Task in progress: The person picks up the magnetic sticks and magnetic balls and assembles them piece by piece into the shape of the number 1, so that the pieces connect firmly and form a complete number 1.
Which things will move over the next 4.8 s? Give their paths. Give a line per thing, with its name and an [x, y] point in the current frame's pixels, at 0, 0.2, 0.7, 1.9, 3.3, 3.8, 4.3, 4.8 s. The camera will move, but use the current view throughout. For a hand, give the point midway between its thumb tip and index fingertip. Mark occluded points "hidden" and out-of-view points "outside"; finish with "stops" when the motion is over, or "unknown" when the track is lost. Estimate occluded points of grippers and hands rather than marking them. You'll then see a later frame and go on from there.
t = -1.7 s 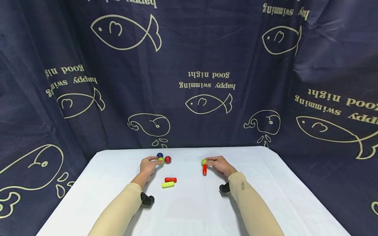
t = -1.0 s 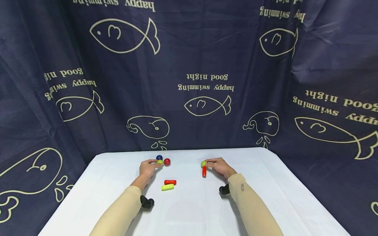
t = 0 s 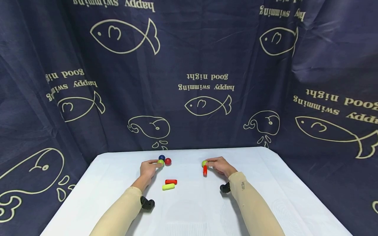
lime green magnetic ball: [161, 163] [161, 162] [161, 163] [171, 165] [199, 176] stops
left hand: [160, 164] [160, 164] [161, 164] [171, 166] [200, 178] stops

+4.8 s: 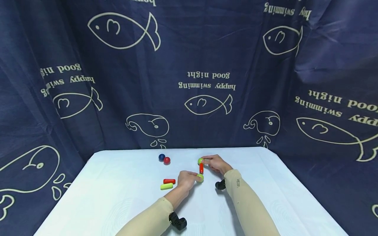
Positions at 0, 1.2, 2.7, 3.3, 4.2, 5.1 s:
left hand: [201, 179] [202, 177] [201, 176] [201, 177] [199, 176] [192, 174]
right hand: [202, 161] [201, 161] [203, 169] stops

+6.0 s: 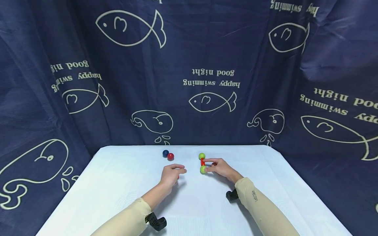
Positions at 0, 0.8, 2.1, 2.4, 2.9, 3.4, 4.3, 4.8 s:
left hand: [186, 170] [175, 173] [167, 175] [169, 176] [169, 179] [169, 182] [173, 184] [173, 185]

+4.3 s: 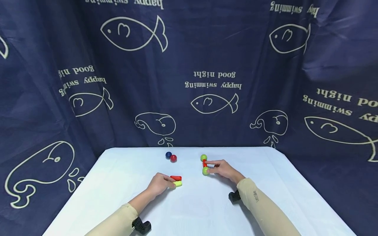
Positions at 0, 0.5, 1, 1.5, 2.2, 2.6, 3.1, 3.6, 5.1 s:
yellow-green magnetic stick: [177, 184] [178, 184] [178, 182] [183, 182] [191, 176] [195, 176] [199, 175] [201, 175] [203, 175]
left hand: [175, 186] [176, 187] [176, 185] [181, 185] [190, 179] [194, 180] [197, 179] [198, 178] [203, 179]

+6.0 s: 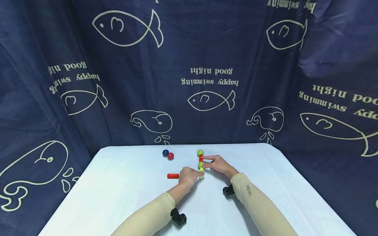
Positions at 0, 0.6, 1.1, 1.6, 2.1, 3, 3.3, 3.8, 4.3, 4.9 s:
left hand: [202, 176] [200, 173] [197, 170] [190, 168] [185, 166] [173, 160] [170, 158] [165, 156] [163, 151] [164, 150]

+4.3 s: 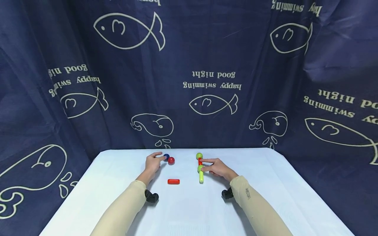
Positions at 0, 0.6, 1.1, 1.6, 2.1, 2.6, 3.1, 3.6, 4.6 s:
left hand: [164, 155] [164, 154] [165, 155] [165, 157] [165, 157] [164, 157] [164, 157] [163, 158] [169, 163]

